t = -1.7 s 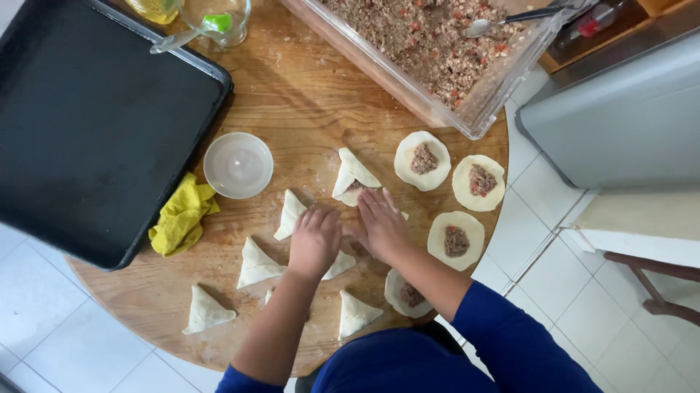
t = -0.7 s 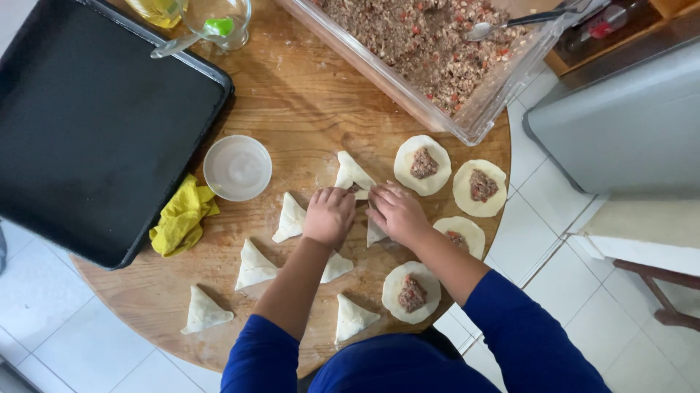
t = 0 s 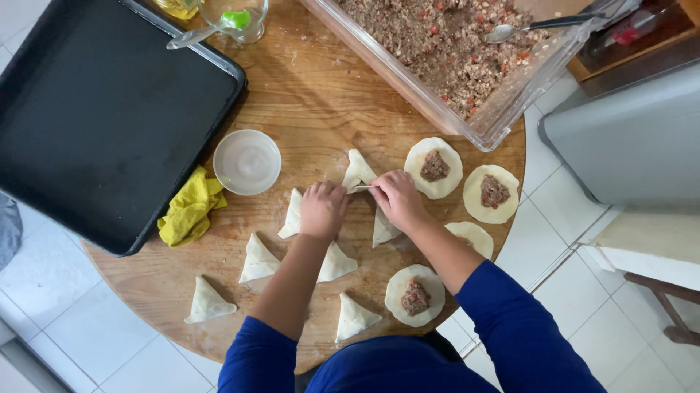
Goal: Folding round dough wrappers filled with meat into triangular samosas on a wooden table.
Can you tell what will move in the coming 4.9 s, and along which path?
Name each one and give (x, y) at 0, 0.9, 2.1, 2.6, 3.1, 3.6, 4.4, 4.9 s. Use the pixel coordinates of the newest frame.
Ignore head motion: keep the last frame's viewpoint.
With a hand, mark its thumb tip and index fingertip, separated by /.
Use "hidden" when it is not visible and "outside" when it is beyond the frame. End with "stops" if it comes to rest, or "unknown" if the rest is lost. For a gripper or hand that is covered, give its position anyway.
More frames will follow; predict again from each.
meat-filled dough wrapper: (358, 174) (365, 169) (362, 169) (366, 162) stops
meat-filled dough wrapper: (415, 296) (415, 296) (415, 296) (415, 296) (415, 296) (415, 296) (415, 296) (419, 275)
left hand: (348, 196)/(344, 193) (366, 175)/(362, 156) (356, 164)/(350, 144) (253, 271)/(271, 244) (219, 299)/(237, 268) (315, 287)/(320, 260) (406, 283)/(392, 263) (391, 260)/(380, 251)
right hand: (371, 190)/(374, 185) (370, 174)/(382, 175) (389, 186)/(381, 174) (289, 196)/(278, 163) (271, 199)/(256, 158) (410, 282)/(405, 251) (445, 321)/(442, 278) (446, 310)/(445, 278)

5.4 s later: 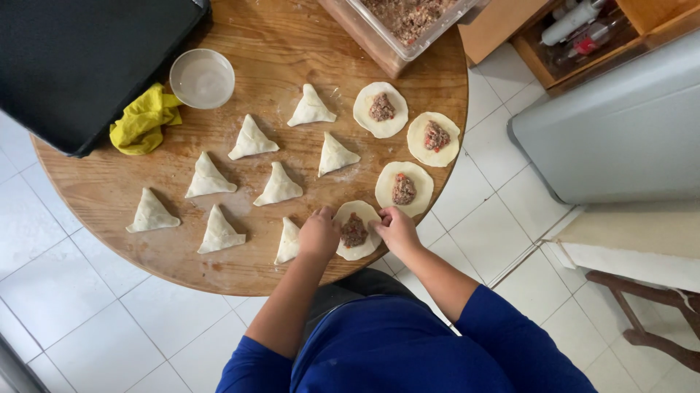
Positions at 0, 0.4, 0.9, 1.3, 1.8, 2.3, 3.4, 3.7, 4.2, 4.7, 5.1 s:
meat-filled dough wrapper: (355, 230) (350, 215) (350, 215) (351, 218) (340, 220) (351, 225) (321, 230) (321, 230) (321, 230) (331, 218) (348, 221)
left hand: (337, 220)/(332, 215) (336, 215)/(331, 213) (336, 226)/(338, 209) (341, 227)/(344, 207) (342, 223)/(340, 194) (355, 231)/(353, 198) (255, 218)/(243, 202) (179, 214)/(165, 204) (188, 212)/(175, 199) (275, 229)/(266, 221) (301, 255)/(293, 245)
right hand: (371, 224)/(381, 216) (355, 213)/(364, 196) (348, 219)/(357, 191) (362, 203)/(363, 200) (342, 239)/(341, 221) (358, 257)/(357, 232) (303, 174)/(301, 153) (221, 137)/(220, 105) (224, 142)/(212, 97) (328, 271)/(324, 240) (345, 282)/(343, 246)

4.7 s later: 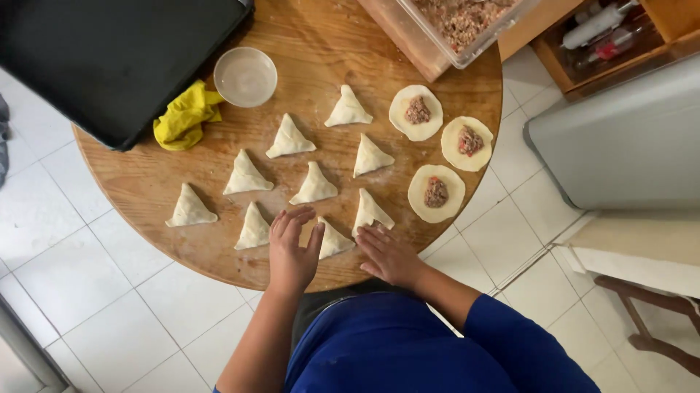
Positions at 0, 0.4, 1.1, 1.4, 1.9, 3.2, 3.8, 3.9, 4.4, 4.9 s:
meat-filled dough wrapper: (370, 215) (386, 219) (381, 220) (381, 220) (382, 216) (378, 212) (379, 211) (379, 212) (384, 218) (373, 218)
left hand: (320, 225)/(313, 216) (345, 252)/(338, 242) (361, 254)/(354, 243) (372, 252)/(371, 247) (380, 250)/(383, 236) (359, 235)/(357, 209) (388, 227)/(383, 221) (384, 225)/(382, 220) (379, 220)/(379, 201) (386, 209)/(381, 192)
right hand: (362, 267)/(360, 236) (379, 279)/(379, 243) (385, 275)/(384, 243) (391, 246)/(387, 238) (395, 246)/(392, 240) (383, 228)/(395, 218) (390, 224)/(395, 218) (389, 221)/(396, 216) (395, 221)/(400, 216) (400, 237)/(397, 218)

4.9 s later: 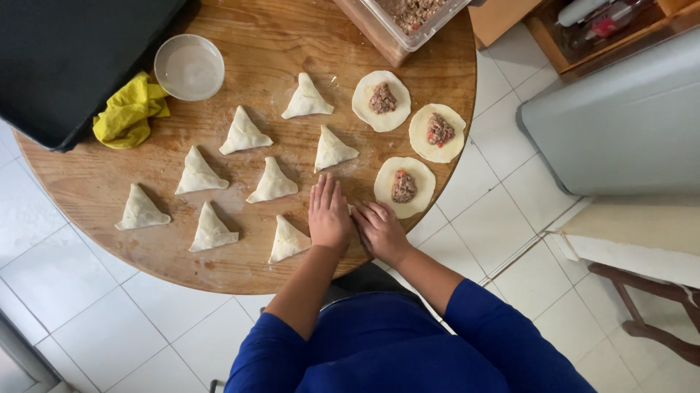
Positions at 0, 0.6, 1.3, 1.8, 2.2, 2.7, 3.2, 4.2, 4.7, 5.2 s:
meat-filled dough wrapper: (328, 210) (312, 213) stops
meat-filled dough wrapper: (404, 187) (404, 187) (404, 187) (404, 187) (404, 187) (386, 187) (386, 192) (388, 194) (382, 203) (382, 200)
left hand: (343, 199)/(337, 181) (267, 195)/(272, 180) (131, 199)/(148, 183) (218, 172)/(229, 159) (340, 174)/(341, 166) (361, 178)/(354, 177) (364, 187)/(355, 181) (380, 198)/(382, 183) (381, 200)/(384, 168) (383, 212)/(378, 174)
right hand: (357, 226)/(352, 208) (336, 195)/(332, 179) (209, 118)/(215, 89) (293, 165)/(278, 138) (398, 211)/(402, 175) (400, 213)/(399, 169) (408, 204)/(408, 181) (397, 185)/(403, 179) (384, 196)/(388, 189) (392, 233)/(391, 204)

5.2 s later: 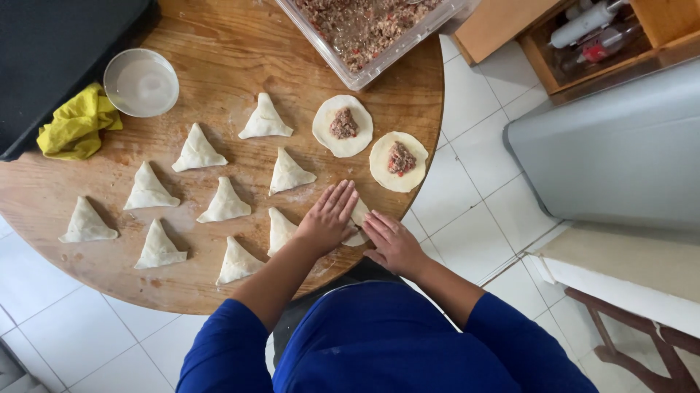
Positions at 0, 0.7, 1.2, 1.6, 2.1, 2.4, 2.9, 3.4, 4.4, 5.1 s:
meat-filled dough wrapper: (357, 218) (363, 221) (339, 235) (339, 235) (347, 221) (352, 214) (358, 202) (354, 209) stops
left hand: (357, 230)/(354, 191) (365, 226)/(359, 195) (261, 214)/(243, 180) (146, 228)/(133, 205) (124, 217)/(114, 192) (154, 210)/(148, 184) (289, 221)/(282, 197) (329, 242)/(317, 215) (343, 251)/(346, 237) (349, 244)/(351, 235)
right hand: (364, 253)/(364, 224) (369, 251)/(373, 221) (350, 207)/(351, 193) (182, 154)/(175, 107) (178, 133)/(172, 97) (185, 124)/(163, 78) (338, 260)/(343, 227) (360, 257)/(371, 220) (368, 248)/(366, 233) (366, 243)/(363, 234)

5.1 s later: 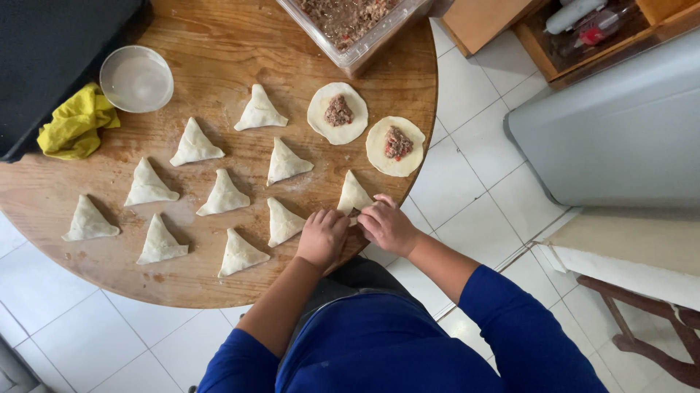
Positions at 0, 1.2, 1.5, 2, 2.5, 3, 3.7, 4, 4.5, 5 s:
meat-filled dough wrapper: (353, 198) (361, 198) (362, 198) (363, 198) (345, 214) stops
meat-filled dough wrapper: (337, 112) (337, 112) (337, 112) (337, 112) (337, 112) (337, 112) (337, 112) (331, 123) (330, 136) (328, 131)
left hand: (346, 231)/(348, 221) (363, 206)/(357, 183) (368, 202)/(357, 179) (368, 200)/(356, 174) (229, 192)/(223, 175) (159, 204)/(159, 188) (230, 164)/(231, 151) (296, 123)/(293, 113) (316, 124)/(309, 113) (311, 125)/(305, 119)
right hand: (363, 230)/(360, 220) (369, 213)/(376, 207) (373, 207)/(377, 201) (380, 219)/(373, 202) (246, 160)/(240, 118) (159, 129)/(171, 95) (266, 143)/(268, 96) (334, 144)/(349, 107) (329, 148)/(344, 116) (349, 146)/(355, 130)

